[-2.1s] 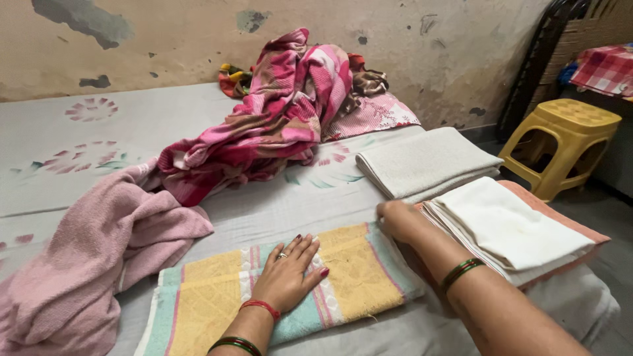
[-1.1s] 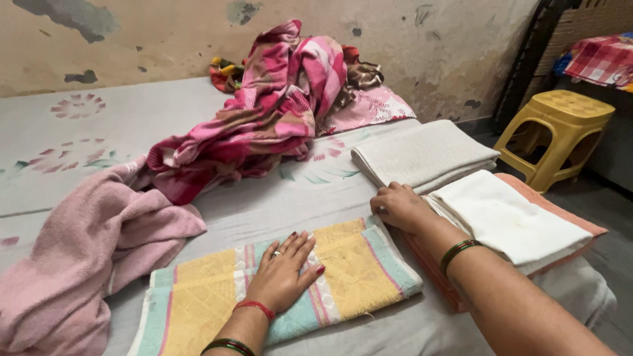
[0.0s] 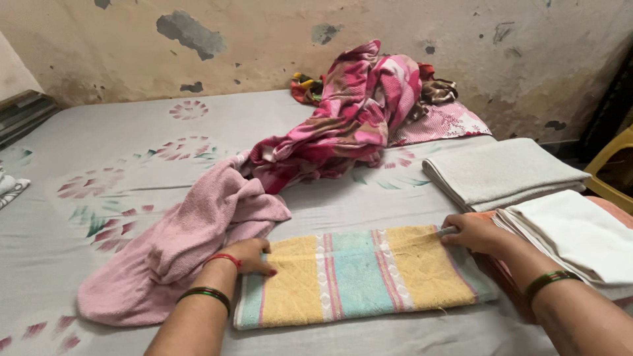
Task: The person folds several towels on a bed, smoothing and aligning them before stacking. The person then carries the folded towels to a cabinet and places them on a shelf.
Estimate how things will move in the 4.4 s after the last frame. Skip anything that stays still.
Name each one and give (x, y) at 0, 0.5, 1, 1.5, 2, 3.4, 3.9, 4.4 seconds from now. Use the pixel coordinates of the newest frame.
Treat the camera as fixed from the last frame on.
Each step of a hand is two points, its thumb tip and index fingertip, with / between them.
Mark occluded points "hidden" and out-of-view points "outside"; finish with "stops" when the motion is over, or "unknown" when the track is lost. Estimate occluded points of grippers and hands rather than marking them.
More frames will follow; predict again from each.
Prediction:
yellow and teal striped towel: (356, 274) (359, 263) (361, 264) (330, 271) (390, 271) (408, 212) (415, 207) (415, 207)
pink towel with white stripes: (188, 242) (188, 242) (188, 242) (188, 242) (188, 242) (188, 242) (197, 241) (294, 251)
left hand: (276, 276)/(269, 252) (257, 238)/(256, 230) (270, 262)/(247, 245) (250, 235)/(244, 201) (388, 242)/(361, 211) (339, 209)/(322, 181) (218, 250)/(215, 231) (258, 274)/(260, 262)
right hand: (444, 241)/(448, 234) (444, 222)/(449, 214) (332, 240)/(352, 219) (286, 250)/(306, 239) (434, 230)/(413, 248) (426, 187)/(438, 173) (308, 228)/(316, 223) (348, 232)/(342, 230)

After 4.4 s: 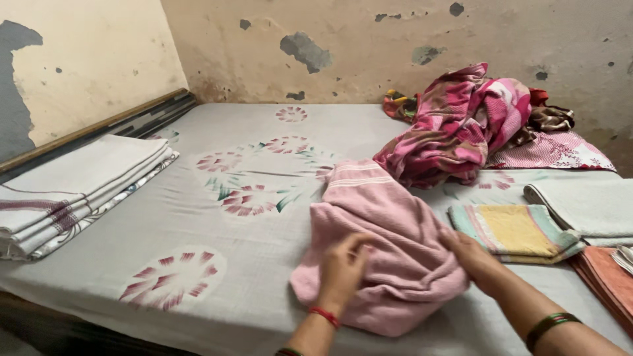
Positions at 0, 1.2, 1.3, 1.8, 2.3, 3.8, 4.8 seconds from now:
pink towel with white stripes: (381, 247) (457, 249) (461, 258) (457, 254) (459, 265) (428, 256) (432, 257)
left hand: (369, 248)/(371, 240) (464, 326)/(458, 306) (454, 334)/(451, 313) (472, 297)/(468, 290) (348, 284)/(341, 273) (418, 239)/(404, 216) (384, 239)/(366, 205)
right hand: (445, 235)/(437, 234) (565, 216)/(574, 220) (585, 238)/(598, 243) (470, 309)/(465, 293) (584, 267)/(567, 268) (445, 228)/(438, 208) (455, 232)/(450, 233)

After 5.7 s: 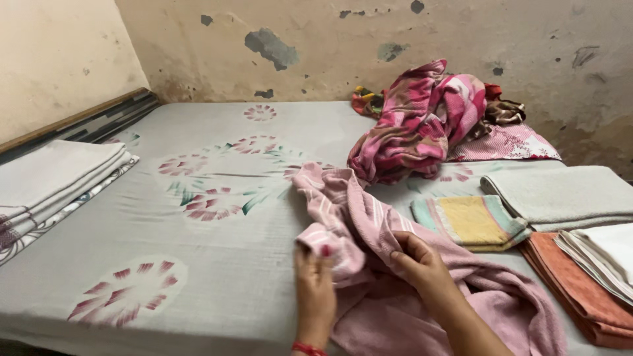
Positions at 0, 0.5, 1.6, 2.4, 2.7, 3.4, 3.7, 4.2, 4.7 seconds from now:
pink towel with white stripes: (391, 277) (423, 274) (427, 280) (433, 286) (432, 289) (429, 275) (431, 273) (413, 233) (393, 234)
left hand: (326, 249)/(330, 241) (443, 304)/(435, 292) (406, 255)/(410, 241) (423, 249)/(420, 242) (429, 247)/(429, 219) (392, 223)/(390, 208) (405, 232)/(394, 218) (297, 140)/(297, 127) (306, 170)/(301, 164)
right hand: (394, 255)/(384, 242) (436, 266)/(433, 261) (449, 249)/(434, 242) (431, 253)/(423, 238) (440, 249)/(433, 234) (507, 213)/(498, 206) (536, 194)/(527, 189) (526, 136)/(519, 133) (506, 119)/(505, 117)

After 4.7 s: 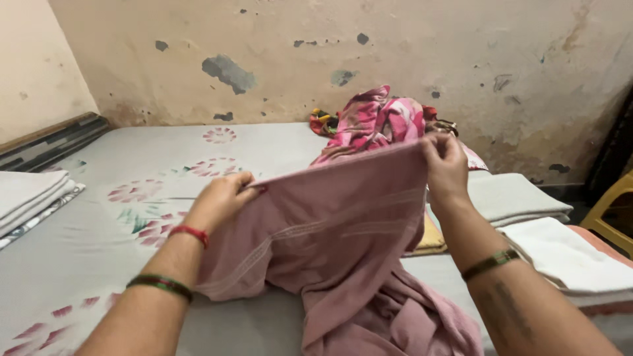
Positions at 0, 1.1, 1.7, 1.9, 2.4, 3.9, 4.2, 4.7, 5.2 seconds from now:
pink towel with white stripes: (341, 247) (328, 295) (326, 294) (328, 293) (307, 298) (331, 305) (334, 303) (300, 305) (313, 312)
left hand: (260, 192)/(255, 188) (305, 264)/(300, 259) (239, 311)/(233, 299) (215, 316)/(210, 304) (116, 277)/(114, 267) (278, 312)/(267, 295) (260, 295)/(259, 286) (204, 296)/(208, 292) (214, 288)/(223, 281)
right hand: (426, 142)/(426, 141) (321, 266)/(321, 256) (339, 231)/(336, 220) (350, 218)/(348, 205) (293, 332)/(286, 331) (277, 306)/(273, 300) (283, 296)/(280, 307) (216, 297)/(221, 290) (230, 295)/(215, 293)

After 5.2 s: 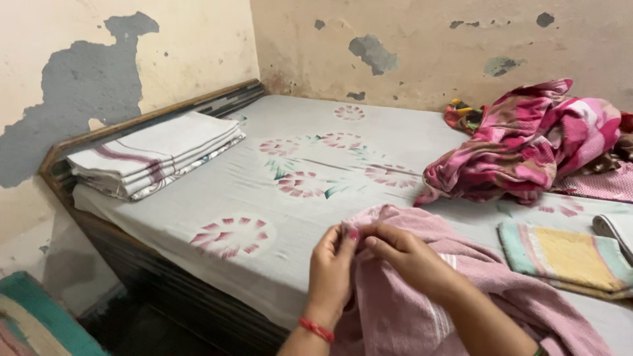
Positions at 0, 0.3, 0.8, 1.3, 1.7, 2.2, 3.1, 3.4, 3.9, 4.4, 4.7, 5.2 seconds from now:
pink towel with white stripes: (445, 287) (447, 287) (422, 276) (417, 285) (404, 258) (372, 195) (416, 268) (421, 269) (427, 282) (390, 273) (383, 270) (394, 270)
left hand: (354, 232)/(360, 229) (339, 227)/(352, 224) (315, 231)/(328, 232) (316, 226)/(320, 225) (278, 191)/(279, 192) (243, 143)/(244, 139) (389, 250)/(386, 237) (389, 249)/(386, 237) (379, 240)/(378, 230) (260, 217)/(265, 210) (269, 212)/(269, 211) (317, 222)/(311, 220)
right hand: (368, 242)/(353, 237) (364, 243)/(359, 236) (329, 235)/(333, 223) (427, 257)/(413, 235) (510, 263)/(499, 253) (508, 174)/(500, 145) (560, 335)/(556, 324) (599, 337)/(586, 333) (613, 286)/(611, 290) (386, 224)/(385, 203) (393, 250)/(380, 247) (401, 200)/(393, 199)

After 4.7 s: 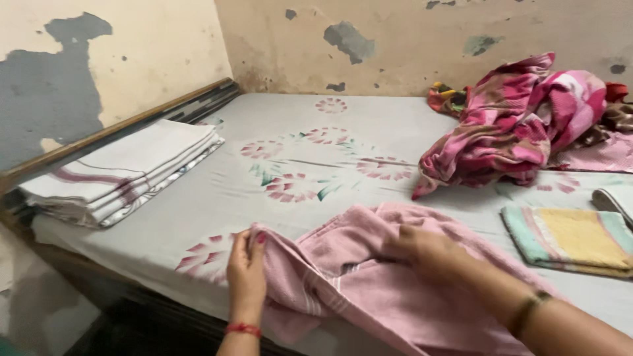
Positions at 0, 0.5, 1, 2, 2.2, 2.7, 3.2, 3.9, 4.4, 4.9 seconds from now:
pink towel with white stripes: (396, 282) (403, 276) (406, 285) (404, 281) (398, 286) (397, 290) (408, 273) (466, 300) (451, 299) (454, 302)
left hand: (262, 232)/(262, 230) (315, 233)/(307, 231) (314, 232)/(306, 229) (243, 242)/(247, 230) (239, 246)/(242, 230) (238, 240)/(244, 226) (238, 222)/(241, 215) (250, 193)/(251, 192) (262, 190)/(260, 190) (260, 182)/(258, 182)
right hand: (402, 257)/(387, 254) (401, 198)/(392, 198) (414, 220)/(406, 203) (405, 202)/(400, 196) (354, 224)/(346, 216) (354, 242)/(351, 232) (398, 198)/(403, 191) (384, 313)/(384, 292) (430, 264)/(443, 258) (436, 272)/(438, 265)

